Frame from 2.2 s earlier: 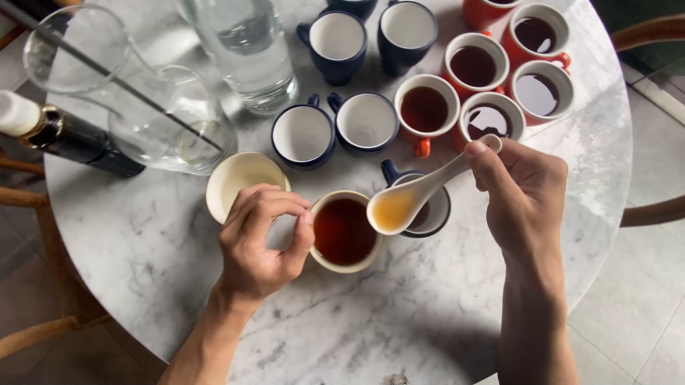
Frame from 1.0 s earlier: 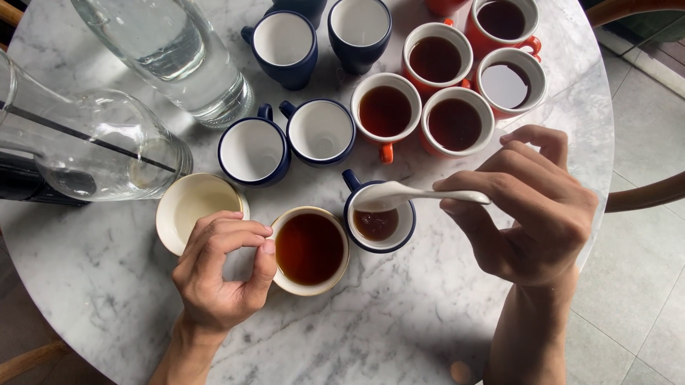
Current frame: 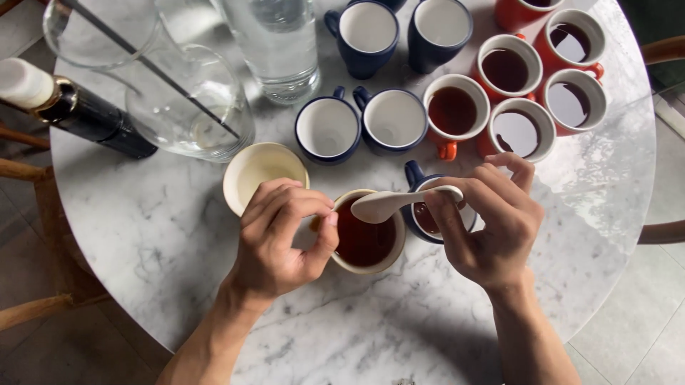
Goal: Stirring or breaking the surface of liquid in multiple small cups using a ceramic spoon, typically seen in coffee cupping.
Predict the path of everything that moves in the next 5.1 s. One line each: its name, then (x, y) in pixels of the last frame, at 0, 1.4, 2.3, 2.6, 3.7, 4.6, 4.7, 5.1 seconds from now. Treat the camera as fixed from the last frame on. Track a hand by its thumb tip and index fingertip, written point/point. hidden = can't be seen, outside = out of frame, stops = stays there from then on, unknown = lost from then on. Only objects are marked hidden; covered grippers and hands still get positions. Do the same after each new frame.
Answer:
white ceramic spoon: (398, 201) (401, 214) (501, 186) (508, 192) (425, 203) (376, 221) (375, 224) (379, 226)
right hand: (436, 190)/(433, 195) (448, 171)/(451, 207) (548, 163)/(549, 191) (528, 193)/(527, 189) (473, 189)/(466, 201) (402, 193)/(415, 221) (400, 196)/(413, 225) (411, 190)/(421, 224)

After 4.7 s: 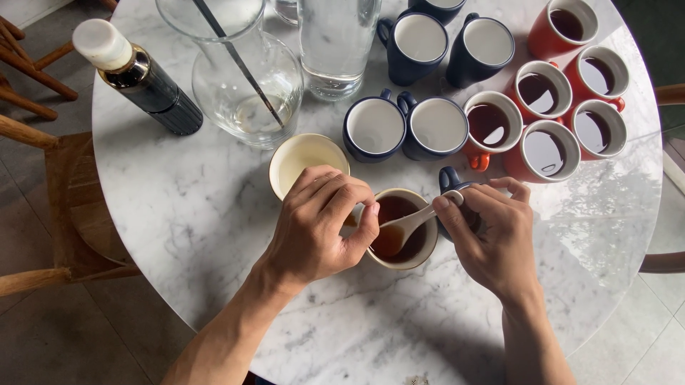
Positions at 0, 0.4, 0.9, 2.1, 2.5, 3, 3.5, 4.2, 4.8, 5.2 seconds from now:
white ceramic spoon: (412, 221) (414, 224) (441, 217) (535, 202) (541, 203) (502, 203) (430, 205) (415, 225) (457, 216) (520, 198)
left hand: (372, 202)/(372, 207) (374, 202)/(373, 210) (377, 202)/(377, 208) (379, 205)/(375, 206) (379, 204)/(375, 207) (384, 209)/(377, 209) (382, 205)/(374, 208) stops
right hand: (442, 197)/(449, 227) (451, 193)/(454, 227) (493, 177)/(489, 220) (563, 188)/(563, 200) (558, 195)/(567, 201) (559, 198)/(542, 206) (464, 193)/(457, 205) (449, 196)/(461, 224) (512, 180)/(502, 212) (588, 171)/(574, 200)

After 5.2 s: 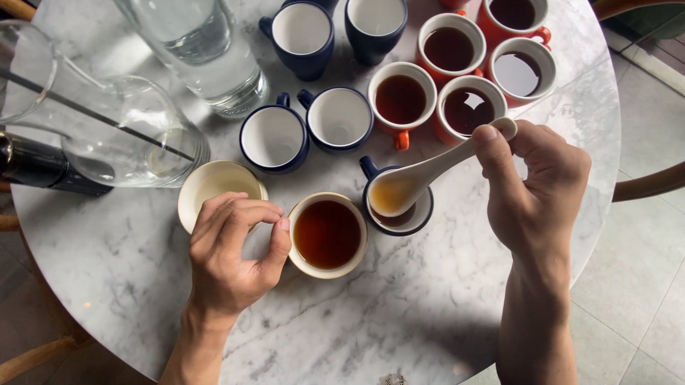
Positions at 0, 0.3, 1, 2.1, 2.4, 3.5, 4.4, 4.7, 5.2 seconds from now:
white ceramic spoon: (428, 172) (431, 176) (428, 172) (351, 217) (342, 220) (342, 223) (339, 229) (359, 219) (433, 180)
right hand: (484, 127)/(482, 160) (473, 139)/(485, 172) (451, 163)/(455, 165) (383, 198)/(369, 203) (363, 205)/(357, 209) (367, 198)/(374, 217) (371, 188)/(384, 222) (397, 169)/(408, 213) (494, 134)/(489, 181)

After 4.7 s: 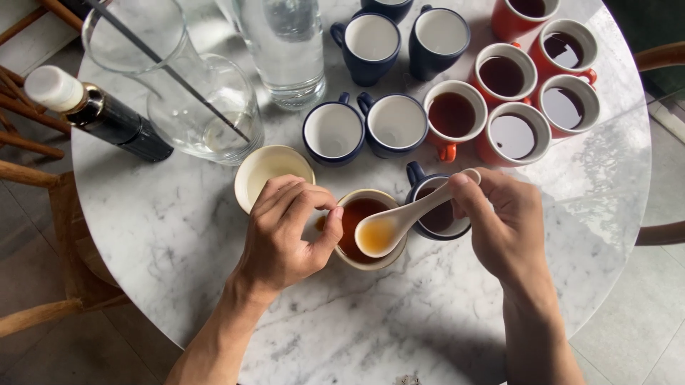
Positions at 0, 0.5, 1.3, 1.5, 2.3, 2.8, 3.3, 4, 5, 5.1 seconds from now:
white ceramic spoon: (407, 216) (484, 189) (508, 186) (510, 186) (400, 211) (384, 207) (386, 224) (378, 225) (445, 192) (460, 186)
right hand: (452, 174)/(455, 216) (551, 153)/(538, 196) (539, 192)/(524, 191) (538, 188)/(525, 190) (427, 216)/(412, 217) (403, 214)/(399, 211) (412, 202)/(409, 216) (406, 197)/(417, 224) (508, 157)/(501, 201) (525, 155)/(514, 195)

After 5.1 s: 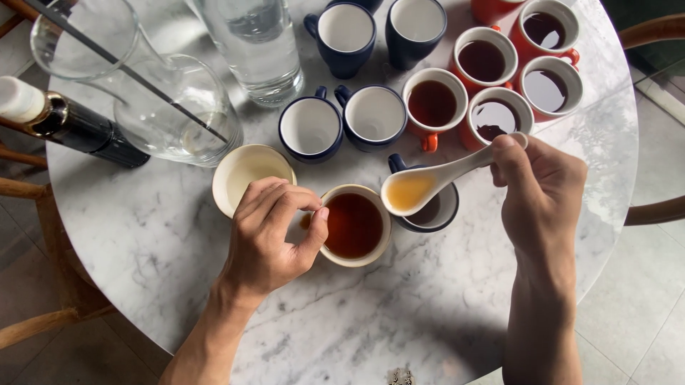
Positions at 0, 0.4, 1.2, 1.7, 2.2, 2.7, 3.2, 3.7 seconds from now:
white ceramic spoon: (441, 175) (465, 169) (462, 170) (472, 174) (373, 203) (371, 206) (373, 214) (433, 180)
right hand: (504, 139)/(495, 182) (528, 132)/(525, 177) (500, 168)/(492, 167) (530, 166)/(521, 169) (403, 209)/(393, 201) (396, 202)/(390, 202) (402, 182)/(410, 205) (496, 141)/(485, 178)

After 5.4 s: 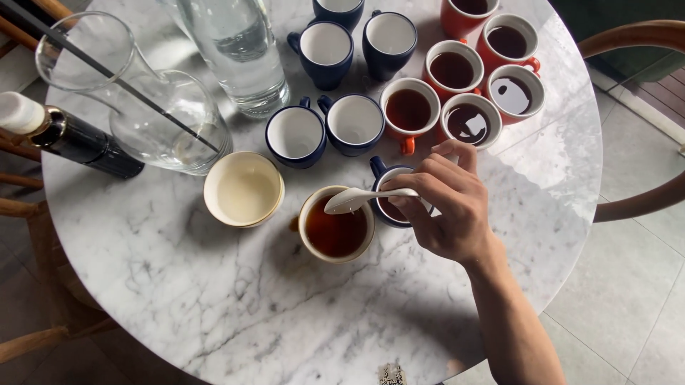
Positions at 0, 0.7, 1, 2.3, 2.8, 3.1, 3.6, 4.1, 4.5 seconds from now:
white ceramic spoon: (364, 197) (362, 194) (353, 196) (364, 205) (436, 165) (442, 162) (447, 159) (386, 184) (345, 196)
right hand: (398, 190)/(388, 188) (387, 187)/(380, 187) (373, 195)/(370, 191) (397, 166)/(404, 197) (488, 128)/(488, 167) (482, 142)/(474, 155) (491, 151)/(478, 156) (427, 177)/(417, 176) (369, 194)/(367, 196)

